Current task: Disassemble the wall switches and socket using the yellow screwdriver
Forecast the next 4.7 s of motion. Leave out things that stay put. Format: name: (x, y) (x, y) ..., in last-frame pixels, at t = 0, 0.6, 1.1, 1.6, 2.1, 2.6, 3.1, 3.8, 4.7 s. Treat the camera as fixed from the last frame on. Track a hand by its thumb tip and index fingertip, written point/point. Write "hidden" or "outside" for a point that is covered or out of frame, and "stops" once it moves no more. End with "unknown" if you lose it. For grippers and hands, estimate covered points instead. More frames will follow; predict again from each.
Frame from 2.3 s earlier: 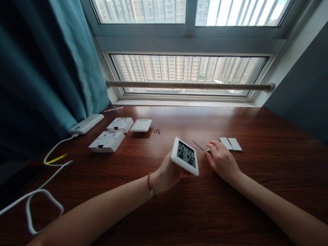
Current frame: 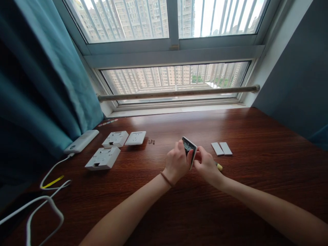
dark grey switch mechanism: (189, 150) (189, 149) (191, 151) (185, 149) (185, 150) (189, 146) (191, 150) (189, 145) (177, 150)
white square switch frame: (190, 150) (190, 149) (193, 151) (187, 149) (187, 148) (190, 142) (192, 148) (189, 145) (178, 147)
yellow and grey screwdriver: (215, 164) (215, 164) (215, 164) (215, 164) hidden hidden hidden hidden (207, 158)
left hand: (192, 150)/(184, 142) (192, 150)/(184, 140) (195, 152)/(186, 142) (184, 142)/(185, 143) (182, 142)/(186, 149) (191, 144)/(197, 149) (197, 157)/(199, 151) (187, 151)/(193, 143) (172, 149)/(178, 148)
right hand: (195, 160)/(192, 157) (190, 167)/(187, 163) (193, 167)/(195, 166) (188, 164)/(185, 158) (191, 163)/(186, 152) (196, 151)/(192, 149) (198, 156)/(196, 157) (195, 158)/(192, 149) (211, 166)/(211, 168)

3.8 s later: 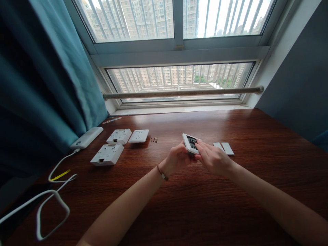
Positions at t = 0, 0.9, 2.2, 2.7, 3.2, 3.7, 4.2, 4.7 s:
dark grey switch mechanism: (192, 143) (180, 148) (178, 147) (185, 149) (177, 152) (178, 144) (185, 148) (189, 159)
white square switch frame: (191, 143) (180, 145) (178, 148) (185, 151) (176, 153) (178, 146) (185, 149) (190, 157)
yellow and grey screwdriver: hidden (208, 157) (204, 180) (216, 173) (206, 170) (210, 163) (219, 153) (195, 163)
left hand: (189, 149)/(195, 141) (175, 147)/(181, 146) (179, 155)/(179, 148) (180, 158)/(187, 147) (188, 169)/(173, 147) (179, 155)/(178, 142) (182, 155)/(187, 144) (187, 161)/(195, 162)
right hand: (197, 157)/(194, 147) (212, 165)/(212, 167) (210, 192)/(207, 199) (221, 180)/(220, 185) (209, 179)/(206, 178) (212, 170)/(211, 172) (225, 160)/(225, 167) (194, 172)/(196, 167)

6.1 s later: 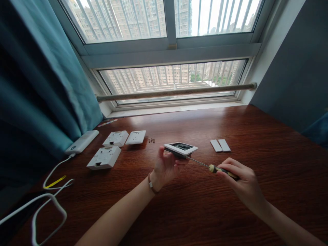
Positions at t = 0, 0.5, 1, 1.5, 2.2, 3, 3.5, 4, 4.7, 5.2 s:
dark grey switch mechanism: (180, 148) (183, 151) (185, 152) (188, 153) (188, 153) (186, 157) (181, 154) (175, 151) (179, 150) (183, 163)
white square switch frame: (181, 148) (182, 152) (186, 154) (188, 156) (188, 155) (185, 159) (180, 154) (175, 148) (178, 152) (184, 148)
yellow and grey screwdriver: (215, 169) (213, 170) (220, 168) (223, 167) (205, 168) (199, 174) (195, 168) (205, 181) (201, 174) (206, 158)
left hand: (166, 145)/(186, 148) (166, 153)/(182, 150) (171, 161)/(186, 147) (173, 161)/(192, 154) (183, 154)/(188, 150) (187, 169)/(189, 157) (183, 159)/(185, 155) (171, 147)/(173, 148) (180, 163)/(179, 147) (186, 170)/(186, 152)
right hand: (218, 173)/(217, 173) (215, 173)/(214, 176) (225, 173)/(226, 171) (224, 172)/(224, 174) (202, 169)/(197, 154) (195, 178)/(190, 162) (191, 167)/(185, 155) (202, 183)/(195, 169) (202, 178)/(194, 162) (206, 158)/(198, 145)

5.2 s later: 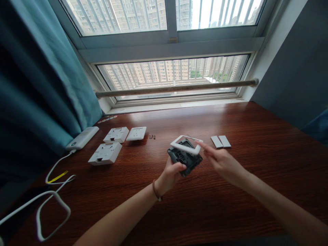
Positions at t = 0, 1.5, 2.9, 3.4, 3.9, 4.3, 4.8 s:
dark grey switch mechanism: (185, 158) (192, 163) (194, 168) (180, 174) (170, 179) (173, 170) (191, 161)
white square switch frame: (187, 143) (210, 176) (210, 176) (210, 176) (210, 176) (200, 166) (219, 141)
yellow and grey screwdriver: (208, 153) (219, 158) (246, 149) stops
left hand: (188, 164)/(188, 147) (186, 150)/(199, 154) (188, 152)/(203, 161) (175, 158)/(190, 171) (163, 165)/(177, 171) (164, 155)/(175, 166) (184, 146)/(189, 156)
right hand: (208, 153)/(199, 141) (218, 162)/(210, 146) unknown

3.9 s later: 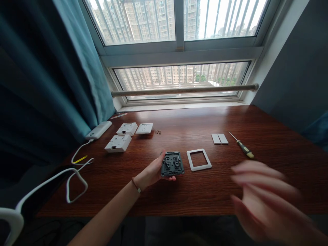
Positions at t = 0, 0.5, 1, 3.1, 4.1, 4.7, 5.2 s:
dark grey switch mechanism: (172, 164) (175, 158) (191, 153) (198, 149) (207, 139) (202, 143) (195, 152)
white square switch frame: (199, 159) (198, 156) (217, 137) stops
white plastic mounting box: (118, 143) (118, 143) (118, 143) hidden (192, 148) (193, 152) (194, 155)
left hand: (167, 151)/(178, 159) (168, 144)/(177, 155) (186, 139)/(189, 148) unknown
right hand: (212, 189)/(213, 162) (201, 166)/(193, 144) (216, 144)/(212, 127) (199, 159)/(197, 137) (211, 137)/(206, 134) (200, 149)/(199, 136) (196, 164)/(193, 140)

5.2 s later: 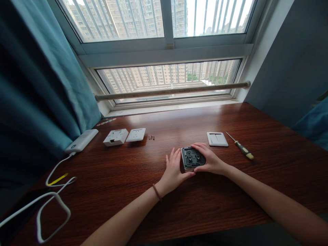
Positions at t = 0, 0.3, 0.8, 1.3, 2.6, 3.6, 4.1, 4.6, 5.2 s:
yellow and grey screwdriver: (239, 146) (239, 146) (239, 146) (239, 146) (239, 145) (239, 145) (239, 146) (240, 138) (246, 131)
left hand: (193, 174)/(185, 150) (190, 171)/(185, 148) (189, 168)/(185, 147) (190, 171)/(185, 148) (146, 139)/(145, 138) (149, 140)/(146, 142) (146, 143)/(145, 143) (147, 146)/(141, 143) (145, 146)/(141, 146)
right hand: (196, 173)/(191, 146) (196, 172)/(190, 146) (205, 167)/(195, 146) (207, 169)/(195, 146) (235, 145)/(239, 141) (236, 146)/(238, 142) (236, 146)/(238, 142) (239, 135)/(237, 129) (246, 132)/(244, 123)

